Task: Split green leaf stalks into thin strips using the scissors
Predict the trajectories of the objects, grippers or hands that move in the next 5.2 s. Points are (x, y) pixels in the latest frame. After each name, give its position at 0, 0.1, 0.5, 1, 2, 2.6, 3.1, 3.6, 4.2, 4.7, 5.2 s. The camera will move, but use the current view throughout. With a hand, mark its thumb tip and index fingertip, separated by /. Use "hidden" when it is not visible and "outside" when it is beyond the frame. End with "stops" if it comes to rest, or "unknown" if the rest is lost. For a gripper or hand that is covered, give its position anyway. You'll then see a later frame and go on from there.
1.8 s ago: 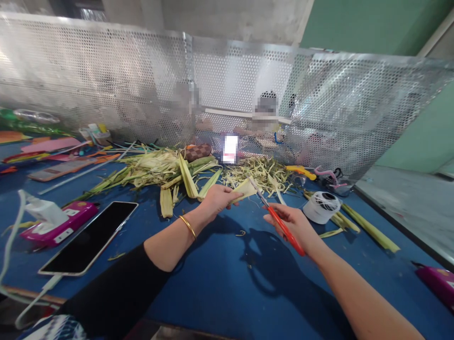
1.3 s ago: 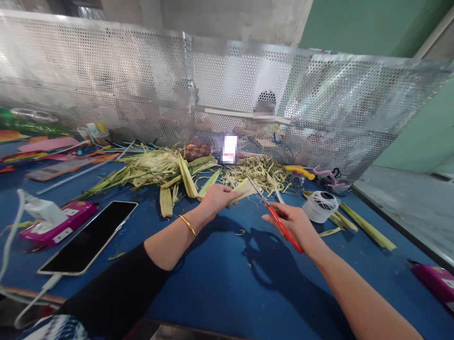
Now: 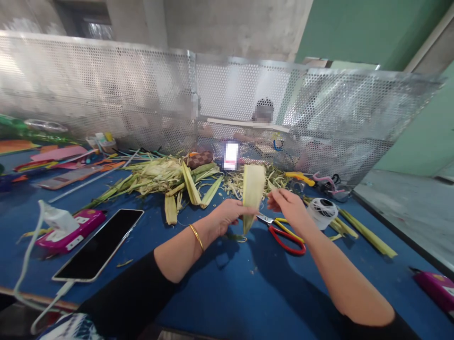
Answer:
red and yellow handled scissors: (281, 231) (281, 231) (274, 226) (280, 210) (279, 218) (273, 248) stops
green husk leaf: (252, 194) (243, 186) (232, 162) (219, 159) (231, 167) (266, 205) (259, 264) (253, 266) (253, 267) (254, 260) (251, 259)
left hand: (260, 212)/(254, 214) (256, 201)/(250, 203) (251, 171)/(246, 173) (238, 170)/(236, 174) (251, 177)/(249, 180) (271, 229)/(269, 229) (262, 220)/(258, 222) (260, 220)/(256, 230) (260, 223)/(257, 231) (260, 220)/(259, 226) (259, 218)/(257, 228)
right hand: (270, 195)/(266, 202) (272, 214)/(271, 214) (291, 235)/(275, 222) (281, 199)/(264, 204) (272, 201)/(263, 215) (274, 208)/(273, 206) (254, 226)/(263, 233) (257, 223)/(261, 229) (258, 226)/(263, 231) (257, 221)/(263, 229) (260, 224)/(262, 230)

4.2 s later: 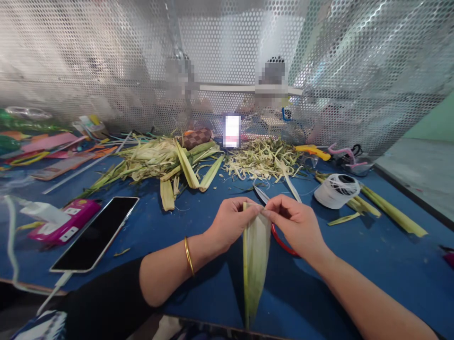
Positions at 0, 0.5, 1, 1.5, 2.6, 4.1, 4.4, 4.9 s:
green husk leaf: (255, 257) (257, 250) (254, 248) (249, 242) (239, 225) (250, 253) stops
bunch of thin green leaf strips: hidden hidden hidden hidden (322, 245) (278, 209) stops
left hand: (264, 208)/(261, 216) (264, 204)/(263, 210) (263, 202)/(260, 213) (255, 198)/(256, 209) (237, 186)/(238, 195) (263, 202)/(257, 214) stops
right hand: (262, 211)/(267, 217) (261, 206)/(267, 214) (264, 208)/(267, 215) (258, 209)/(259, 215) (337, 236)/(325, 242) (259, 204)/(262, 210) (259, 204)/(263, 210) (260, 208)/(262, 209)

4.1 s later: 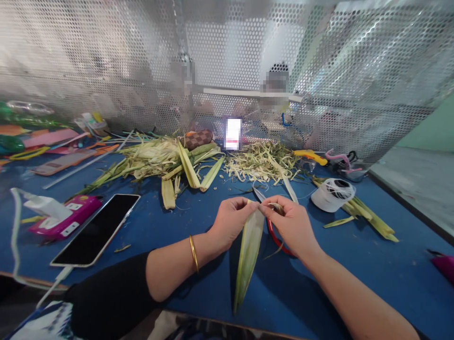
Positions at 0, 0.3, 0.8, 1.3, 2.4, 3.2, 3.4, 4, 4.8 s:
green husk leaf: (249, 251) (247, 251) (246, 251) (247, 252) (238, 233) (236, 250) (237, 250) (256, 252) (256, 254)
bunch of thin green leaf strips: (277, 210) (278, 210) (277, 212) (276, 213) (331, 223) (276, 246) (277, 247) (284, 248) (283, 248)
left hand: (262, 202)/(256, 214) (262, 203)/(257, 214) (261, 202)/(258, 212) (256, 199)/(251, 213) (243, 189)/(240, 200) (259, 203)/(250, 210) (259, 203)/(250, 210) (258, 204)/(257, 210) (258, 207)/(259, 212)
right hand: (258, 205)/(261, 210) (258, 205)/(262, 211) (259, 208)/(261, 210) (258, 208)/(260, 214) (323, 225)/(320, 217) (253, 205)/(258, 211) (251, 208)/(257, 211) (258, 206)/(262, 211) (257, 207)/(258, 210)

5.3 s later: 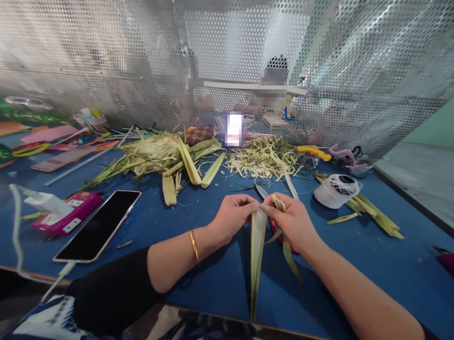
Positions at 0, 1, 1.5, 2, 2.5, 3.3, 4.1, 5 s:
green husk leaf: (257, 253) (258, 249) (259, 252) (249, 220) (222, 203) (203, 189) stops
bunch of thin green leaf strips: (286, 243) (285, 246) (280, 215) (321, 222) (380, 232) (276, 220) (271, 204) (265, 204)
left hand: (262, 205)/(262, 211) (260, 198)/(259, 206) (260, 197)/(257, 209) (237, 182)/(238, 190) (223, 169)/(220, 180) (267, 199)/(264, 195) (259, 183)/(255, 188) (258, 185)/(253, 196)

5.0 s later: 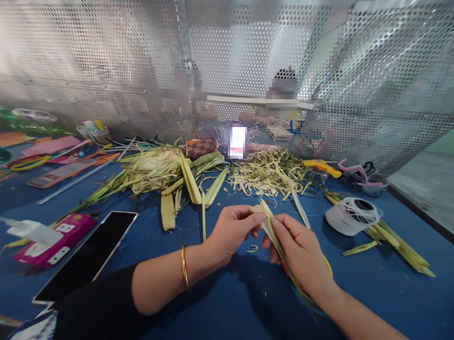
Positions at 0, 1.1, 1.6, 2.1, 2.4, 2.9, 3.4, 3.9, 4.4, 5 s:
bunch of thin green leaf strips: (277, 240) (276, 242) (279, 241) (277, 248) (279, 249) (265, 220) (263, 222) (281, 223) (286, 209) (257, 203)
left hand: (268, 216)/(262, 229) (268, 216)/(263, 228) (265, 215)/(263, 229) (268, 222)/(274, 230) (267, 224)/(275, 233) (261, 205)/(263, 216) (259, 207)/(260, 197) (271, 227)/(259, 242) (279, 228)/(270, 247) (257, 219)/(257, 227)
right hand: (268, 217)/(265, 231) (269, 222)/(272, 235) (282, 217)/(281, 214) (267, 229)/(269, 239) (267, 227)/(271, 239) (267, 227)/(268, 238) (277, 222)/(278, 234) (292, 214)/(307, 233) (274, 215)/(274, 222) (315, 214)/(312, 219)

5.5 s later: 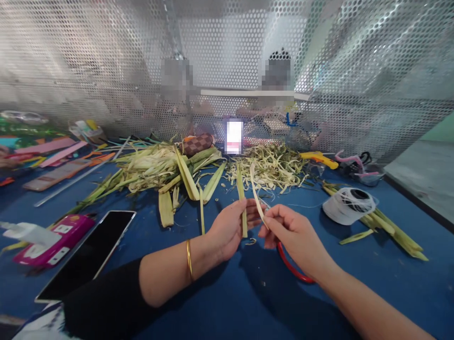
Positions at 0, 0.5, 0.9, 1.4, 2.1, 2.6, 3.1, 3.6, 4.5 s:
bunch of thin green leaf strips: (242, 200) (243, 200) (244, 204) (242, 202) (286, 204) (282, 210) (266, 219) (269, 220) (267, 224)
pale narrow leaf strip: (257, 198) (248, 199) (248, 195) (246, 194) (296, 213) hidden hidden hidden hidden
left hand: (249, 202)/(259, 205) (250, 204)/(260, 207) (248, 202)/(255, 207) (246, 201)/(248, 205) (271, 224)/(270, 240) (270, 219)/(264, 238) (258, 235)/(259, 236) (264, 224)/(262, 239) (272, 222)/(269, 239)
right hand: (262, 217)/(266, 226) (252, 226)/(254, 234) (249, 226)/(252, 236) (251, 238)/(256, 241) (263, 217)/(261, 218) (280, 205)/(285, 207) (268, 215)/(273, 217) (268, 215)/(271, 221) (274, 220)/(268, 229)

